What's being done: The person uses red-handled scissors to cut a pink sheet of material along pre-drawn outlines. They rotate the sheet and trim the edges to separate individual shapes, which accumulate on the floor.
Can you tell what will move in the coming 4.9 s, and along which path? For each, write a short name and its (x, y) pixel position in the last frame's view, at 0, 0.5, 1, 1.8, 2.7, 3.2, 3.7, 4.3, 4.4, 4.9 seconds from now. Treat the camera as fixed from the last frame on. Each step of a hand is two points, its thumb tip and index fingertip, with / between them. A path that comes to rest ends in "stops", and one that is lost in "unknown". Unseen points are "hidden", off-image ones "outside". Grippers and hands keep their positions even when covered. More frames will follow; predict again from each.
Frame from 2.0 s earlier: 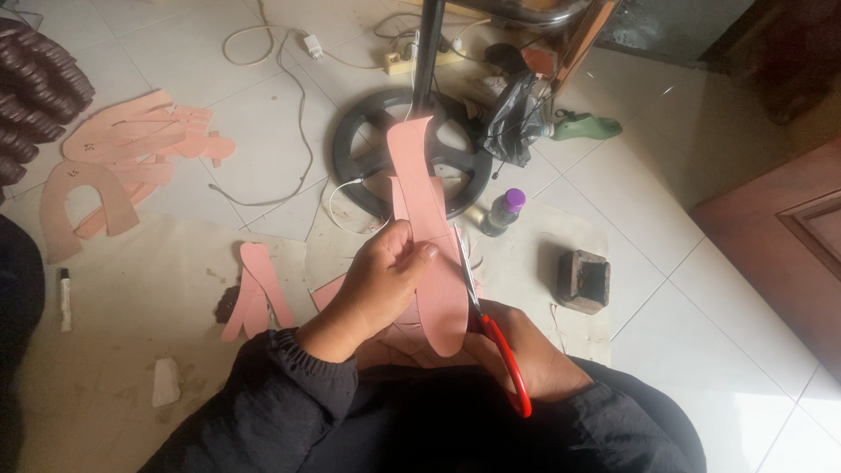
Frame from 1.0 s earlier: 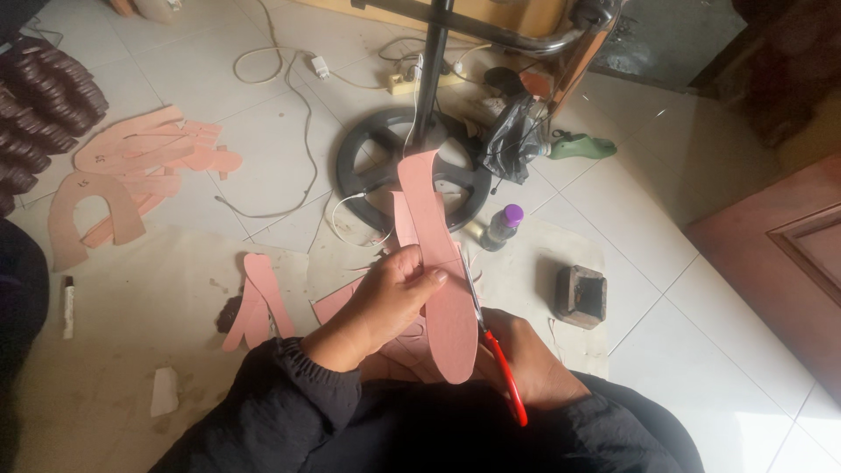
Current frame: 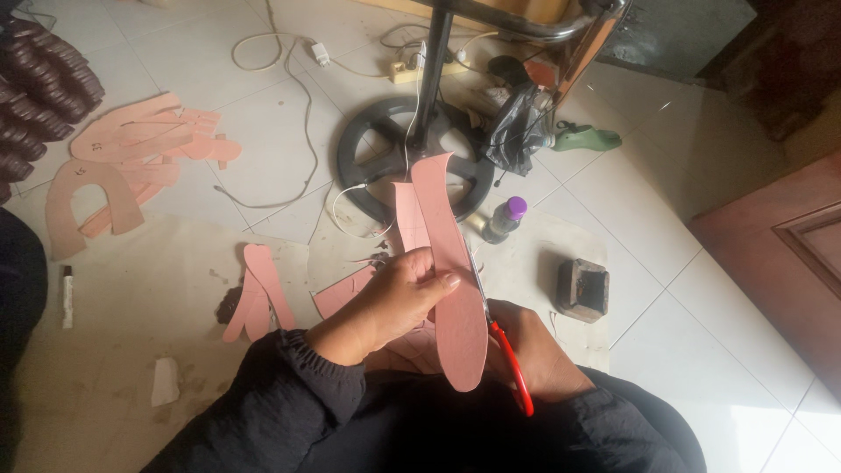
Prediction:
red-handled scissors: (491, 323) (488, 322) (490, 327) (490, 334) (490, 332) (481, 331) (505, 339) (506, 336) (507, 336) (480, 295)
long pink cut-out strip: (449, 265) (447, 266) (438, 275) (447, 294) (455, 303) (450, 303) (469, 311) (467, 307) (465, 309) (478, 328)
left hand: (456, 279)/(461, 282) (451, 274)/(446, 284) (428, 246)/(435, 239) (439, 265)/(447, 263) (447, 274)/(450, 275) (445, 273)/(449, 274) (461, 282)/(457, 285) (449, 270)/(444, 274) (434, 248)/(441, 246) (447, 270)/(449, 269)
right hand: (469, 334)/(470, 329) (472, 336)/(477, 337) (477, 341)/(471, 349) (484, 347)/(480, 351) (473, 349)/(471, 348) (465, 355)/(468, 350) (466, 358)/(468, 344) (470, 353)/(480, 353) (473, 357)/(479, 351) (478, 357)/(473, 347)

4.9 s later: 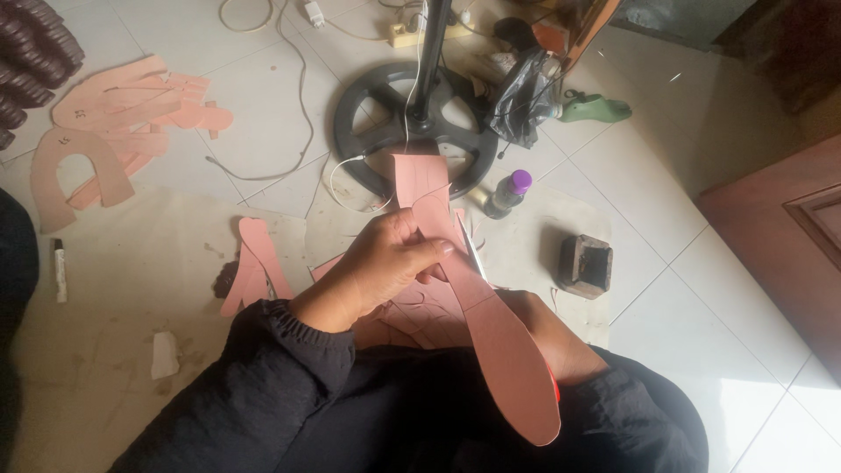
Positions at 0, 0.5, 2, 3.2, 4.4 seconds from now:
red-handled scissors: (482, 272) (471, 267) (472, 254) (484, 269) (492, 294)
long pink cut-out strip: (480, 305) (478, 305) (491, 318) (498, 332) (486, 339)
left hand: (448, 246)/(450, 244) (440, 244)/(448, 237) (460, 255)/(456, 256) (461, 252)/(474, 260) (457, 262)/(477, 231)
right hand: (479, 334)/(474, 324) (475, 339)/(478, 330) (475, 325)/(473, 318) (456, 324)/(447, 284) (470, 315)/(472, 314)

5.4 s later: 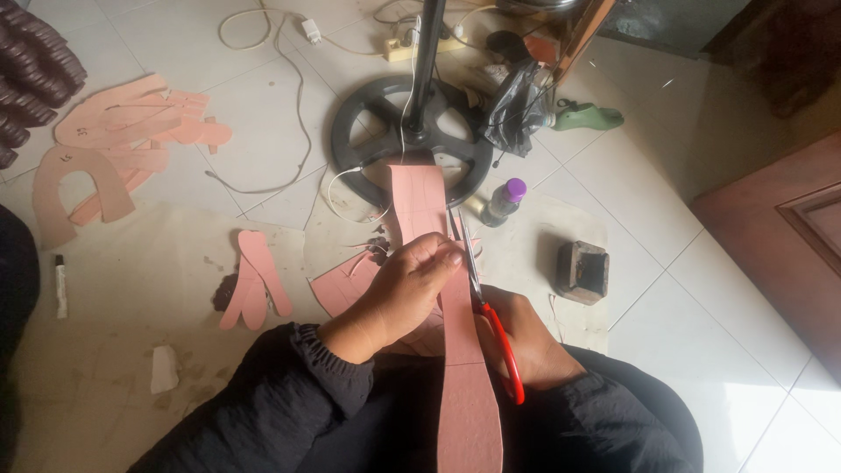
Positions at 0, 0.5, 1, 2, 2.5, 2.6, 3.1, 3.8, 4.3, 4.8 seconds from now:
red-handled scissors: (484, 306) (487, 303) (490, 306) (489, 301) (486, 301) (485, 301) (487, 302) (490, 306) (497, 314) (504, 308)
long pink cut-out strip: (464, 361) (454, 363) (441, 370) (413, 353) (411, 352) (409, 353) (407, 354) (384, 354) (382, 367) (381, 365)
left hand: (458, 254)/(468, 263) (454, 255)/(470, 258) (460, 265)/(467, 266) (459, 252)/(469, 261) (457, 250)/(468, 259) (457, 249)/(467, 260) (456, 251)/(466, 263) (448, 261)/(453, 271) (458, 280)/(465, 282) (454, 277)/(461, 280)
right hand: (480, 321)/(476, 322) (475, 316)/(476, 324) (479, 324)/(488, 330) (473, 325)/(478, 313) (471, 328)/(476, 314) (470, 328)/(473, 312) (475, 320)/(488, 327) (483, 326)/(491, 334) (485, 337)/(495, 337) (490, 326)/(505, 337)

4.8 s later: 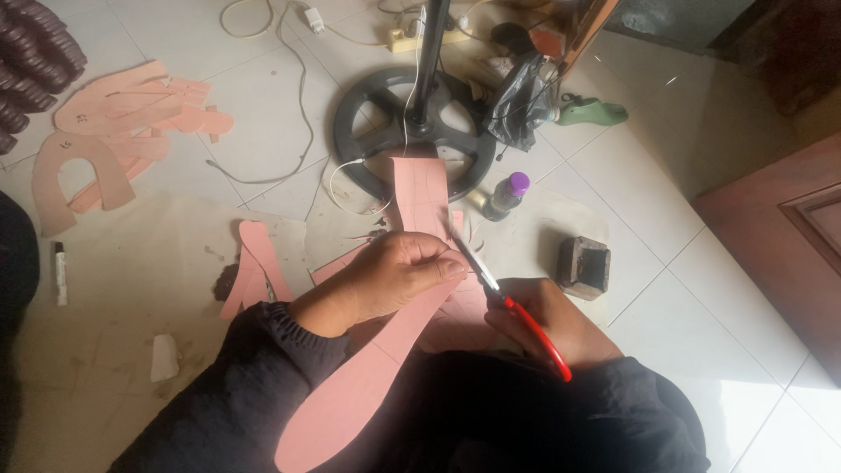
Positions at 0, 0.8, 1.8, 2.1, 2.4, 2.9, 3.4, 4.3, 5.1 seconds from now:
red-handled scissors: (506, 301) (600, 235) (635, 260) (589, 288) (583, 306) (574, 305) (548, 261) (517, 261) (560, 215)
long pink cut-out strip: (382, 356) (354, 173) hidden hidden hidden hidden hidden hidden hidden
pink sheet with three drawn outlines: (457, 317) (457, 317) (457, 317) (457, 317) (457, 317) (453, 294) (465, 283) (457, 256) (492, 192)
left hand: (457, 269)/(463, 273) (269, 162)/(266, 153) (309, 148)/(294, 127) (433, 254)/(431, 241) (479, 315)/(488, 305) (452, 303)/(454, 308) (449, 262)/(453, 260) (456, 241)/(447, 241) (460, 196)/(456, 183)
right hand: (491, 318)/(506, 330) (550, 256)/(551, 258) (583, 289)/(597, 289) (572, 305)/(595, 297) (567, 327)/(592, 318) (574, 331)/(580, 305) (549, 282)/(563, 271) (488, 263)/(499, 259) (526, 226)/(529, 225)

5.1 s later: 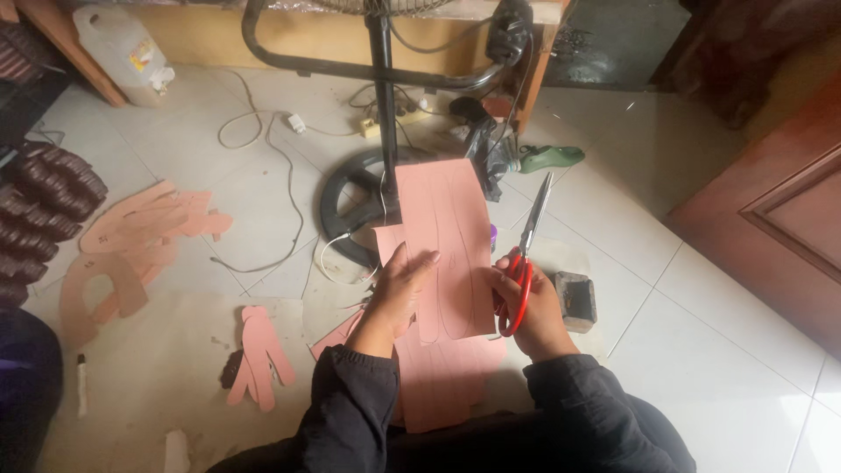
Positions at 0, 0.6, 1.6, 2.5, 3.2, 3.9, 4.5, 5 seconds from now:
red-handled scissors: (522, 258) (520, 242) (531, 249) (521, 256) (564, 240) (526, 264) (487, 298) (493, 302)
pink sheet with three drawn outlines: (445, 250) (415, 289) (387, 245) (360, 239) (410, 289) (410, 329) (406, 316) (416, 319)
left hand: (431, 254)/(428, 243) (396, 296)/(405, 275) (445, 306)/(455, 277) (430, 270)/(448, 277) (415, 269)/(419, 249) (411, 285)/(420, 271) (404, 270)/(406, 256) (410, 275)/(416, 256)
right hand: (492, 272)/(497, 270) (494, 259)/(495, 258) (499, 262)/(495, 264) (498, 270)/(484, 272) (528, 257)/(518, 254) (496, 289)/(498, 279) (472, 324)/(460, 311) (476, 323)/(461, 289)

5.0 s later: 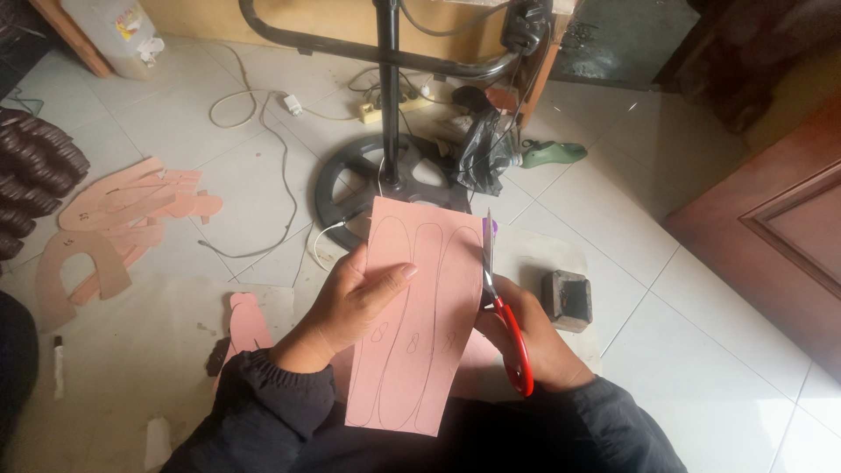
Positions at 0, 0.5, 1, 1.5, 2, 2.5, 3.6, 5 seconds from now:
red-handled scissors: (494, 301) (495, 301) (501, 301) (503, 300) (507, 304) (507, 305) (513, 310) (479, 305)
pink sheet with three drawn outlines: (415, 317) (419, 315) (429, 332) (427, 331) (426, 334) (429, 340) (400, 339) (345, 251)
left hand: (410, 270)/(416, 249) (410, 271)/(416, 251) (418, 278)/(420, 257) (418, 277)/(421, 254) (419, 283)/(421, 258) (423, 287)/(425, 251) (405, 288)/(413, 264) (427, 276)/(440, 291)
right hand: (475, 322)/(460, 286) (482, 319)/(471, 293) (480, 303)/(478, 289) (489, 314)/(482, 302) (492, 315)/(484, 309) (498, 323)/(479, 309) (497, 323)/(508, 324) (456, 315)/(454, 316)

